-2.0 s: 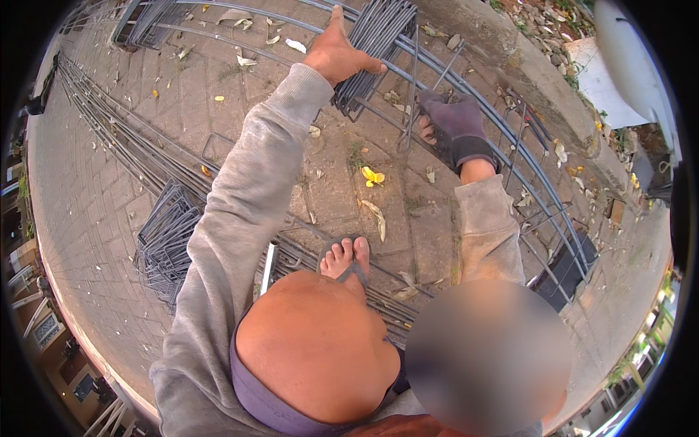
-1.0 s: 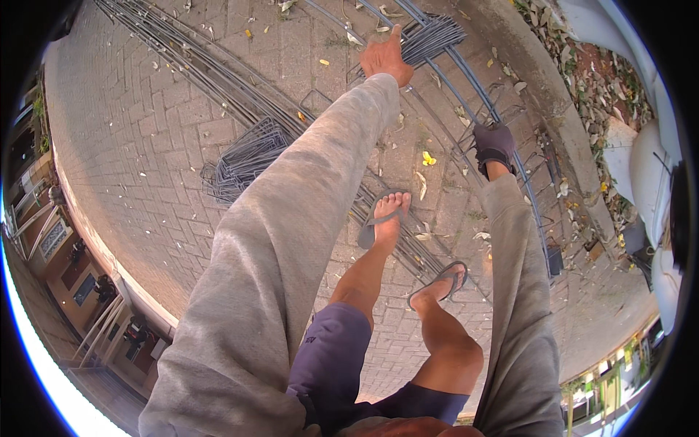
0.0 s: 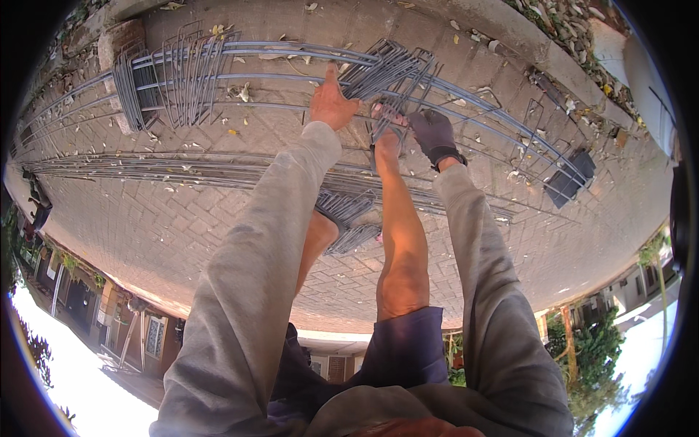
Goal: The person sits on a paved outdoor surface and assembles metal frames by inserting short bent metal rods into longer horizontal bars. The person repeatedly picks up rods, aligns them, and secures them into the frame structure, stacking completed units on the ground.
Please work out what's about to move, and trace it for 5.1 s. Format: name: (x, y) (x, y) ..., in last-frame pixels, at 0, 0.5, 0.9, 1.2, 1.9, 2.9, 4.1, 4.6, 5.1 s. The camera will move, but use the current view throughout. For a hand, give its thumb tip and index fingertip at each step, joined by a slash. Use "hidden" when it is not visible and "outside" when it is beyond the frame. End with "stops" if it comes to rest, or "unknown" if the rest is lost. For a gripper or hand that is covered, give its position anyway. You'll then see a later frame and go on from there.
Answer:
single rectangular steel stirrup: (424, 90) (424, 90) (465, 108) (446, 115) (469, 120) (457, 114) (454, 106) (459, 111) (478, 127)
single rectangular steel stirrup: hidden hidden (429, 91) (423, 100) (436, 114) (450, 104) (443, 103) (441, 105) (418, 91)
small metal pliers: hidden (469, 139) (462, 130) (476, 140) (465, 141) (455, 137) (453, 126) (456, 132) (484, 143)
left hand: (358, 102)/(327, 65) (363, 110)/(337, 70) (416, 143)/(445, 123) (401, 132)/(413, 122) (403, 139)/(415, 132) (423, 132)/(442, 124) (414, 121)/(428, 106) (420, 126)/(427, 113) (408, 114)/(408, 99)
right hand: (416, 116)/(416, 122) (459, 131)/(456, 136) (451, 124)/(448, 128) (467, 131)/(464, 138) (455, 136)/(449, 143) (443, 132)/(440, 137) (444, 120)/(440, 125) (447, 125)/(444, 127) (477, 138)/(476, 138)

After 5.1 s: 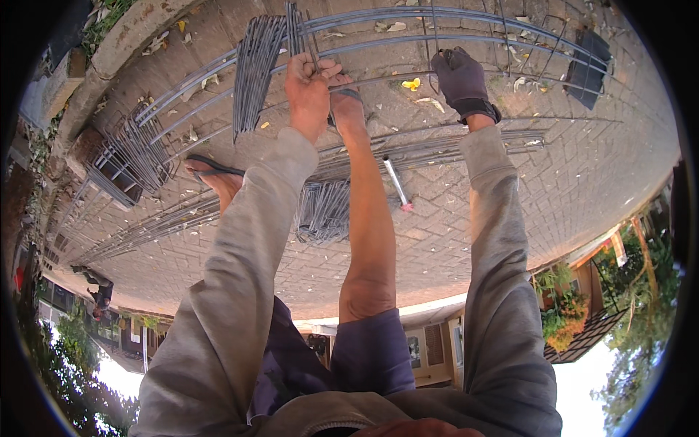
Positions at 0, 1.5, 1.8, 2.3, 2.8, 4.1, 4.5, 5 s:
bundle of rectangular steel stirrups: (256, 71) (220, 78) (170, 128) (176, 128) (178, 127) (178, 116) (172, 110) (143, 131)
single rectangular steel stirrup: (430, 44) (410, 20) (410, 20) (362, 26) (311, 36) (226, 77) (214, 87) (200, 102)
left hand: (328, 74)/(320, 58) (220, 101)/(213, 87) (165, 132)/(159, 119) (167, 126)/(160, 112) (168, 127)/(160, 112) (183, 118)/(162, 111) (155, 178)/(152, 175) (199, 238)/(197, 233)
right hand: (434, 57)/(438, 58) (230, 98)/(241, 103) (187, 127)/(200, 126) (360, 42)/(368, 54) (319, 46)/(330, 58) (246, 78)/(255, 86) (186, 128)/(203, 122) (156, 145)/(164, 135)

